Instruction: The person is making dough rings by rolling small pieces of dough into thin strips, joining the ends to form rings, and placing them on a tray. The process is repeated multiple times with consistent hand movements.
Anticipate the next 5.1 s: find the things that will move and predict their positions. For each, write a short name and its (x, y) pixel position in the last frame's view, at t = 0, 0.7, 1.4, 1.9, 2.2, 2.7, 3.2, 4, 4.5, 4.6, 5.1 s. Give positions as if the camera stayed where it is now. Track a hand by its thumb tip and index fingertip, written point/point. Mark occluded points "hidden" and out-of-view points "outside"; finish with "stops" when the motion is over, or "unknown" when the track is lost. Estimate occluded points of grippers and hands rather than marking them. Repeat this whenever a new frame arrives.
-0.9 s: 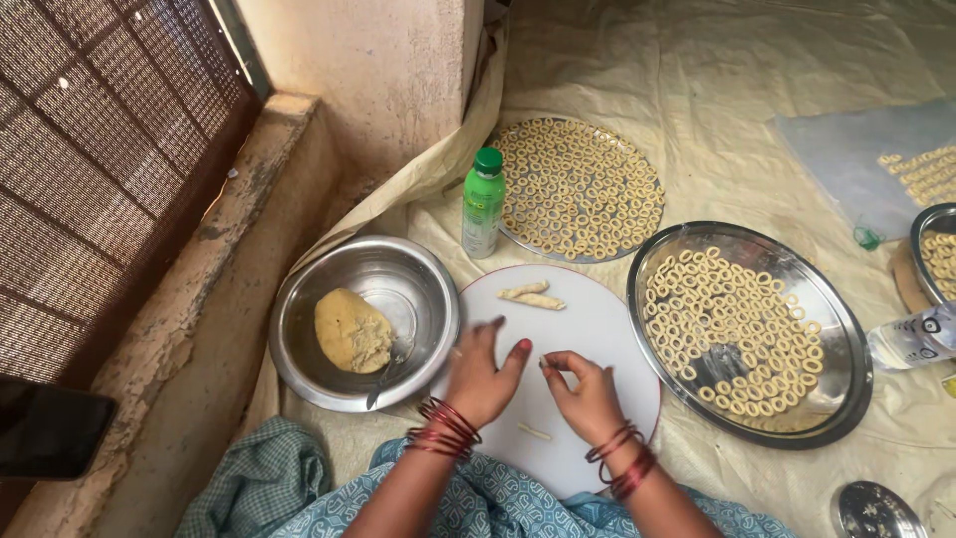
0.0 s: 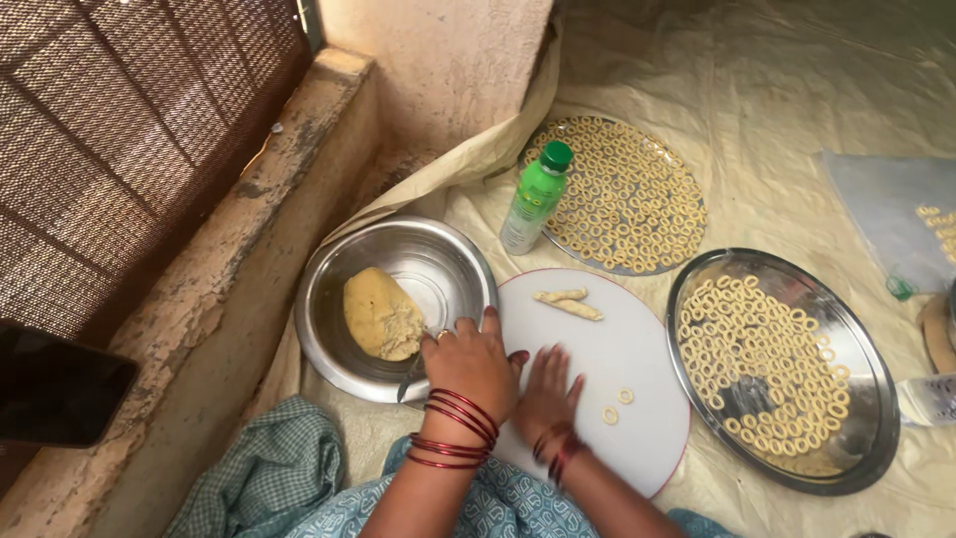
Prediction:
left hand: (522, 355)/(481, 309) (528, 357)/(489, 309) (531, 363)/(498, 315) (534, 367)/(500, 317) (532, 366)/(500, 314) (534, 367)/(498, 318) stops
right hand: (512, 387)/(550, 350) (526, 404)/(565, 370) (518, 383)/(547, 343) (476, 454)/(513, 402) (491, 390)/(531, 347) (479, 446)/(507, 393) (491, 451)/(528, 406) (481, 458)/(503, 412) (487, 445)/(506, 398) (484, 452)/(504, 407) (468, 421)/(501, 359)

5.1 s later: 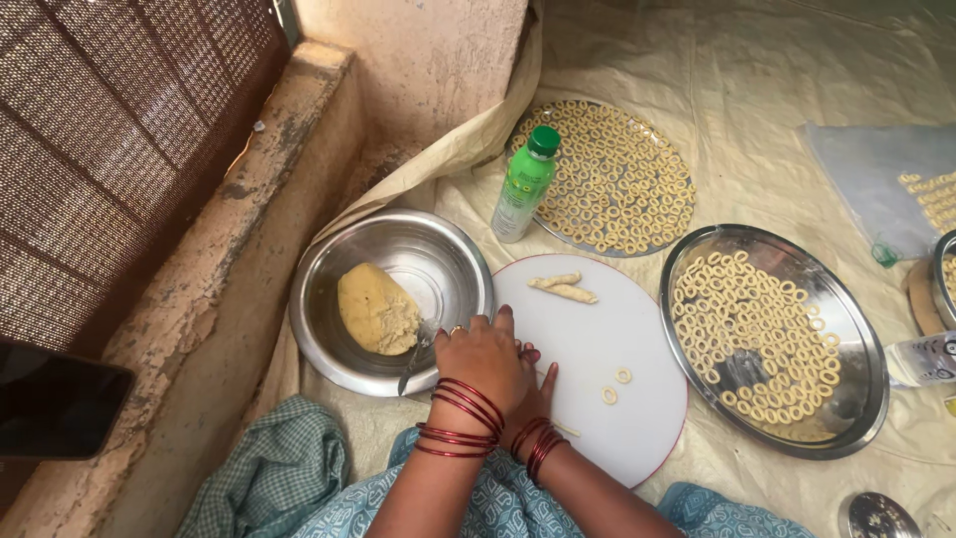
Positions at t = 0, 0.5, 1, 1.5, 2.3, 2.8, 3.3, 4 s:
thin dough strip: hidden (541, 393) (535, 386) (597, 379) (592, 360) (614, 372) (606, 374) (600, 367)
left hand: (530, 358)/(498, 313) (533, 355)/(498, 312) (524, 365)/(504, 339) (588, 377)/(593, 372) (576, 344)/(588, 339) (598, 365)/(601, 347) (595, 357)/(598, 344) (591, 356)/(594, 341)
right hand: (468, 412)/(498, 349) (551, 391)/(550, 372) (524, 386)/(525, 382) (613, 379)/(595, 378) (617, 383)/(611, 368) (642, 374)/(646, 356) (634, 380)/(627, 358) (617, 386)/(617, 369)

